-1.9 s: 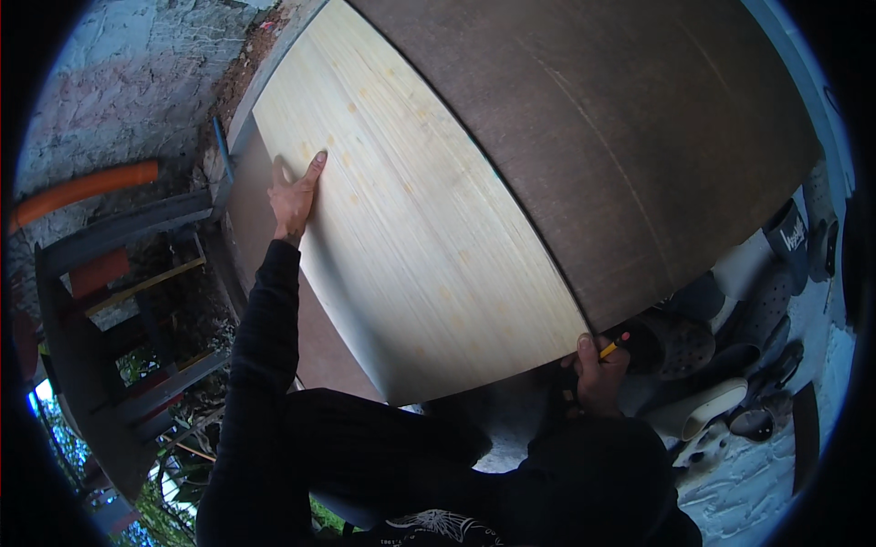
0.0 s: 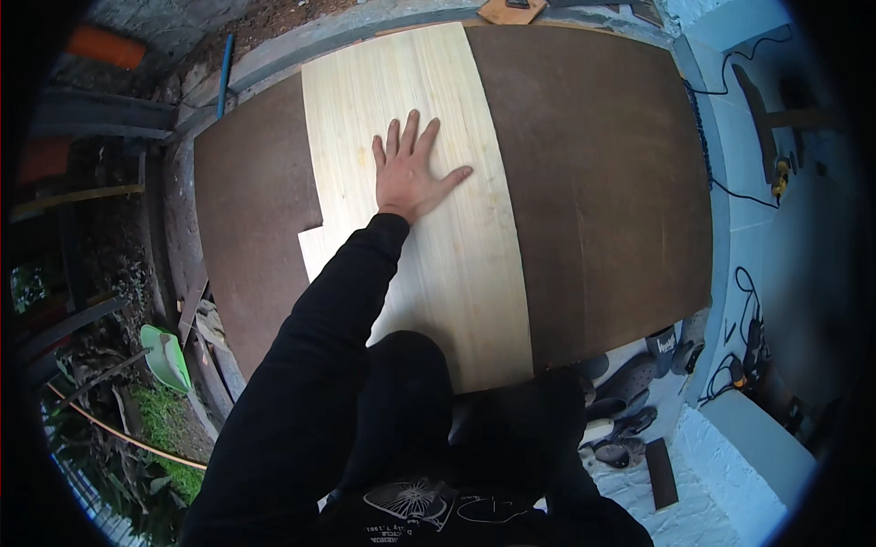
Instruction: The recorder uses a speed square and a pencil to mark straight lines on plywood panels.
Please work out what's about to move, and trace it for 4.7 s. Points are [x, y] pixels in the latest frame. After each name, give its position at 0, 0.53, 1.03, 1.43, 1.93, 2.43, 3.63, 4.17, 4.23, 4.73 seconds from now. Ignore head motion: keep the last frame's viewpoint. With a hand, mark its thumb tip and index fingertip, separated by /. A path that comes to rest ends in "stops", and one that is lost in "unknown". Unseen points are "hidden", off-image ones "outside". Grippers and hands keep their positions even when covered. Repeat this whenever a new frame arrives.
light notched plywood panel: [413, 205] [416, 202] [413, 208] [413, 208] [412, 208] [429, 225] [414, 209] [417, 214] [412, 215] [389, 241]
yellow pencil: hidden [639, 220] [503, 33] [492, 31] [497, 49] [537, 205] [493, 34] [569, 61] [573, 114] [541, 387]
left hand: [463, 171]/[432, 125] [463, 178]/[427, 127] [472, 178]/[435, 126] [472, 179]/[434, 127] [468, 177]/[431, 125] [462, 170]/[426, 117] [469, 177]/[432, 126] [466, 172]/[428, 126] [455, 171]/[416, 126] [396, 178]/[357, 142]
right hand: [586, 381]/[569, 388] [641, 195]/[610, 203] [481, 27]/[483, 25] [474, 26]/[479, 25] [479, 46]/[482, 48] [522, 201]/[520, 197] [474, 28]/[477, 27] [545, 68]/[535, 77] [555, 119]/[543, 127] [533, 384]/[535, 386]

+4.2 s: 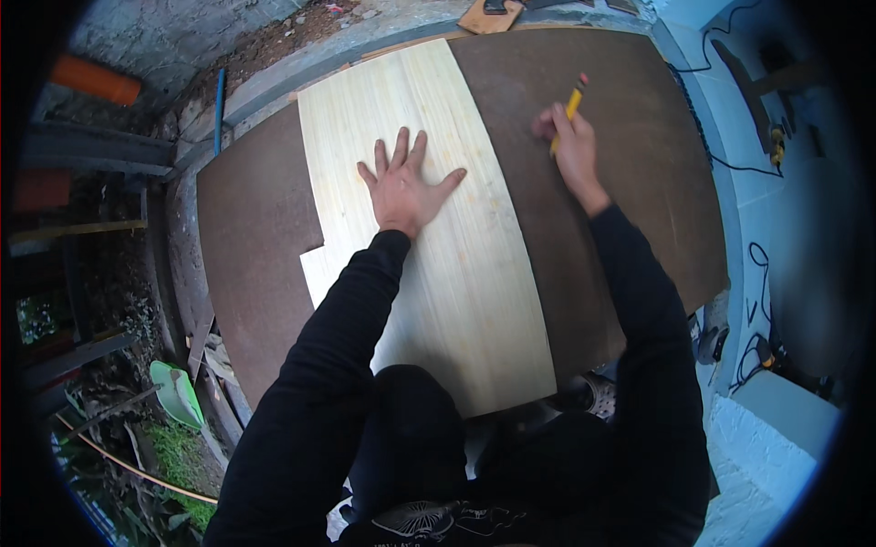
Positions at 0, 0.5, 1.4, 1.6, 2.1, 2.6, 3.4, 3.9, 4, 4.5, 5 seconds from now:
light notched plywood panel: [419, 227] [391, 243] [346, 285] [354, 284] [363, 265] [379, 263] [394, 264] [456, 219] [444, 225] [411, 229] [413, 221]
yellow pencil: [571, 107] [568, 396] [572, 373] [592, 370] [513, 398] [557, 364] [595, 348] [636, 306] [623, 275] [535, 282] [680, 334]
large dark brown plywood sheet: [517, 198] [517, 198] [517, 198] [517, 198] [517, 198] [517, 198] [517, 198] [517, 198] [517, 198] [517, 198] [459, 202]
left hand: [459, 177]/[416, 136] [399, 190]/[358, 157] [304, 255]/[280, 229] [312, 258]/[288, 232] [270, 266]/[242, 284] [284, 283]/[269, 288] [304, 301]/[288, 293] [374, 298]/[334, 289] [389, 316]/[345, 310] [273, 317]/[234, 308] [238, 293]/[216, 293]
right hand: [554, 114]/[543, 124] [560, 394]/[562, 397] [557, 372]/[555, 376] [573, 368]/[563, 376] [498, 410]/[494, 410] [522, 377]/[533, 348] [579, 352]/[583, 371] [605, 320]/[610, 313] [585, 294]/[601, 269] [530, 299]/[546, 256] [658, 317]/[656, 328]

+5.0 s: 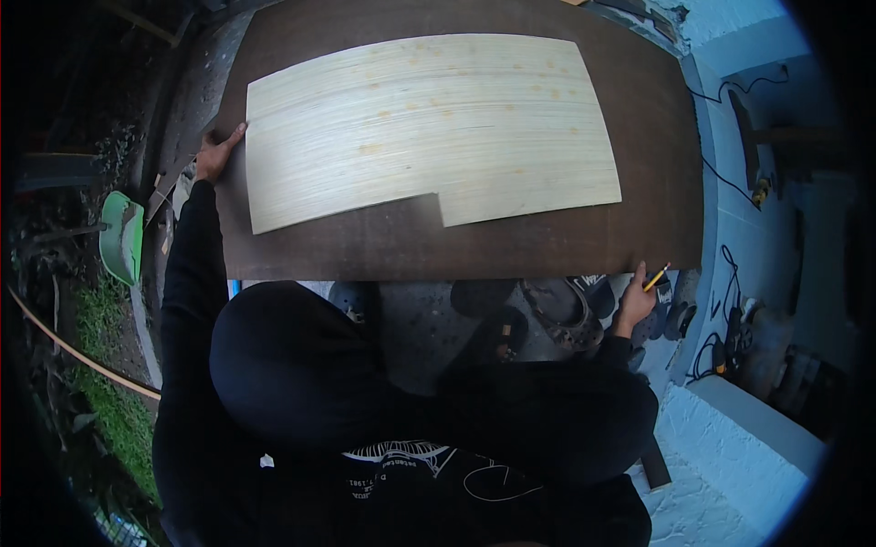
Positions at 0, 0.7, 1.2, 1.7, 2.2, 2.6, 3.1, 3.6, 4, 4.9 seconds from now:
light notched plywood panel: [431, 120] [451, 214] [448, 222] [441, 223] [432, 227] [461, 230] [481, 237] [469, 228] [449, 271] [448, 270]
yellow pencil: [656, 279] [658, 318] [658, 342] [635, 281] [632, 313] [651, 311] [649, 299] [647, 310] [626, 336] [623, 328]
large dark brown plywood sheet: [472, 123] [464, 177] [449, 174] [433, 165] [449, 161] [475, 172] [466, 174] [486, 173] stops
left hand: [238, 129]/[207, 135] [256, 188]/[225, 188] [290, 179]/[260, 176] [305, 189]/[260, 179] [287, 165]/[236, 168] [317, 173]/[268, 175] [278, 175]/[273, 174] [331, 190]/[303, 176] [295, 241]/[272, 222] [291, 241]/[268, 224]
right hand: [638, 256]/[633, 272] [618, 328]/[607, 330] [639, 335]/[642, 341] [616, 282]/[631, 285] [617, 308]/[622, 310] [640, 304]/[649, 304] [643, 296]/[649, 292] [637, 307]/[646, 307] [614, 327]/[617, 336] [612, 319]/[616, 331]

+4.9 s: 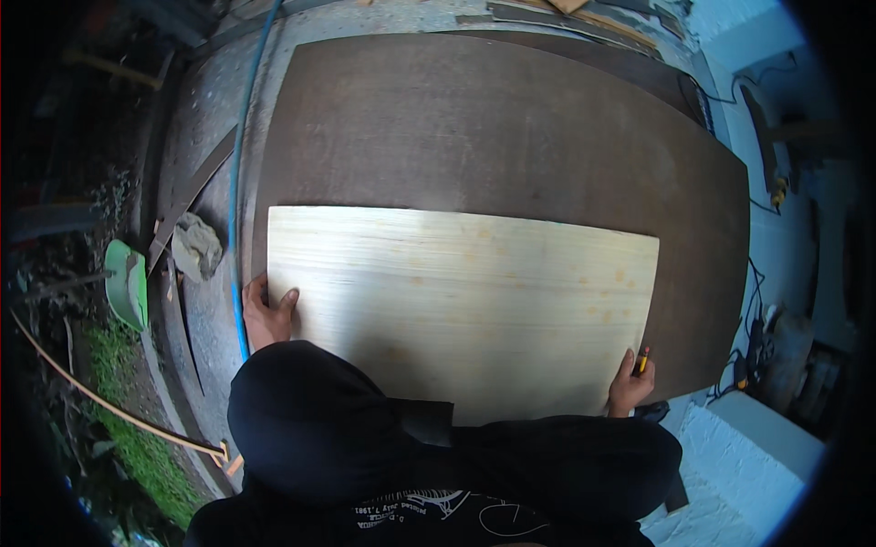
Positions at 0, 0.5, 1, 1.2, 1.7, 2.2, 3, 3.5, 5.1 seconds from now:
light notched plywood panel: [458, 312] [445, 307] [453, 312] [452, 308] [450, 288] [462, 297] [458, 288] [467, 286] [586, 276]
yellow pencil: [642, 362] [645, 360] [640, 363] [640, 366] [634, 354] [631, 366] [635, 369] [603, 402] [693, 422]
large dark brown plywood sheet: [500, 205] [500, 205] [500, 205] [500, 205] [500, 205] [500, 205] [500, 205] [500, 205] [547, 186]
left hand: [292, 294]/[267, 277] [297, 296]/[271, 278] [293, 288]/[267, 270] [294, 289]/[268, 270] [273, 265]/[252, 249] [257, 271]/[240, 253] [272, 257]/[243, 231] [275, 208]/[269, 198] [436, 80]/[422, 61]
right hand: [631, 353]/[635, 366] [635, 352]/[637, 362] [630, 354]/[634, 368] [630, 357]/[634, 369] [625, 344]/[629, 356] [620, 353]/[625, 370] [627, 366]/[628, 380] [601, 479]/[593, 479] [683, 427]/[677, 430]

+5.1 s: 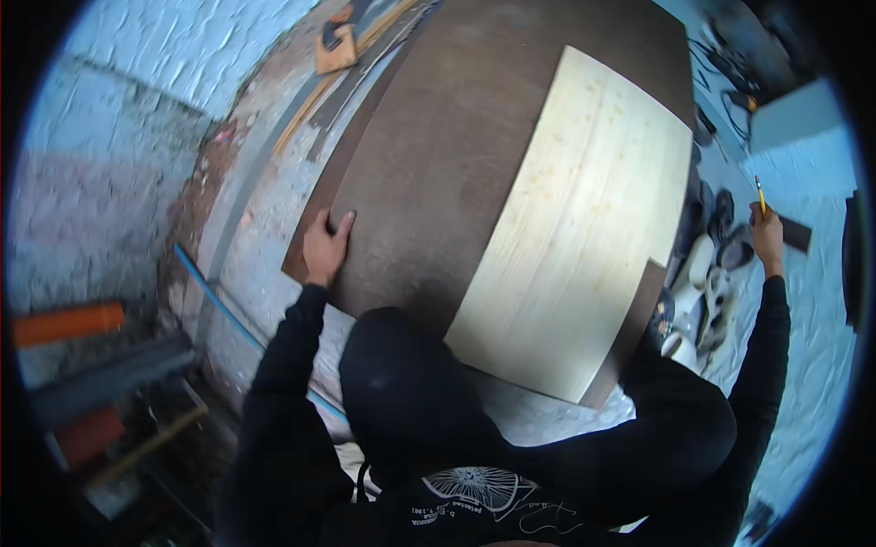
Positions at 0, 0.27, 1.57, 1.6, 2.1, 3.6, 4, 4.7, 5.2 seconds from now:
light notched plywood panel: [582, 232] [582, 232] [614, 286] [613, 286] [607, 293] [617, 257] [644, 300] [684, 350] [673, 300]
yellow pencil: [761, 197] [767, 298] [681, 362] [680, 362] [679, 368] [659, 349] [694, 391] [702, 429] [700, 384]
large dark brown plywood sheet: [500, 171] [531, 154] [534, 205] [535, 206] [529, 221] [529, 198] [529, 198] [548, 273] [513, 262]
left hand: [359, 212]/[335, 206] [366, 223]/[348, 219] [385, 265]/[378, 258] [383, 262]/[375, 255] [381, 258]/[375, 253] [487, 380]/[502, 349] [487, 368]/[515, 347] [445, 246]/[447, 218] [372, 265]/[358, 251]
right hand: [758, 209]/[757, 213] [761, 293]/[760, 308] [674, 363]/[673, 369] [673, 362]/[672, 369] [670, 368]/[670, 370] [636, 348]/[650, 358] [674, 387]/[671, 390] [697, 425]/[695, 427] [690, 380]/[691, 386]

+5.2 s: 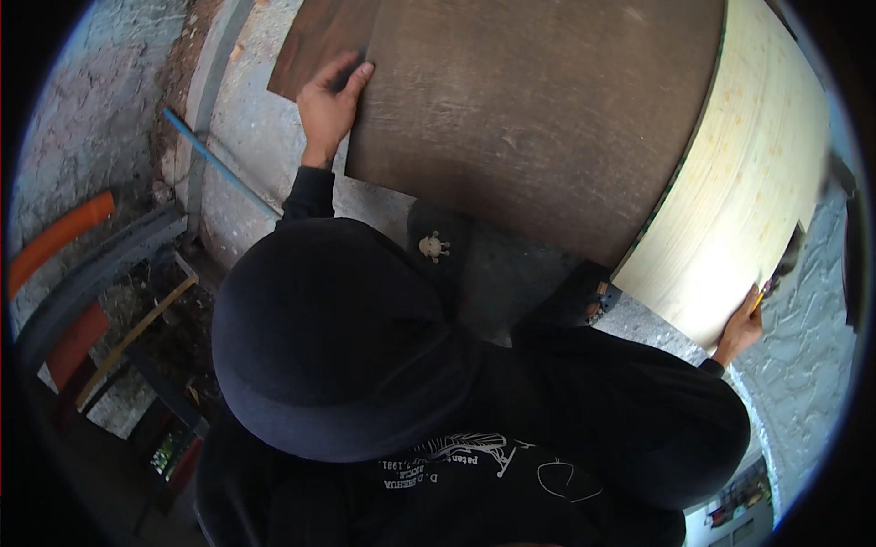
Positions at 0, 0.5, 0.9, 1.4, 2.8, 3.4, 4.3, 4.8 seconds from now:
light notched plywood panel: [746, 178] [729, 159] [722, 152] [722, 148] [715, 139] [713, 139] [727, 157] [757, 237]
yellow pencil: [760, 298] [737, 283] [729, 277] [721, 270] [716, 276] [717, 270] [741, 299] [717, 415]
large dark brown plywood sheet: [561, 62] [570, 45] [549, 23] outside outside outside outside outside
left hand: [367, 67]/[350, 55] [360, 95]/[365, 93] [357, 97]/[368, 97] [377, 80]/[373, 79] [367, 77]/[361, 68] [366, 76]/[360, 68] [351, 58]/[343, 66] outside/[250, 16]
right hand: [752, 288]/[748, 297] [731, 273]/[725, 283] [722, 267]/[722, 268] [720, 269]/[722, 268] [715, 268]/[716, 268] [715, 261]/[711, 271] [722, 279]/[721, 286] [718, 394]/[705, 404]

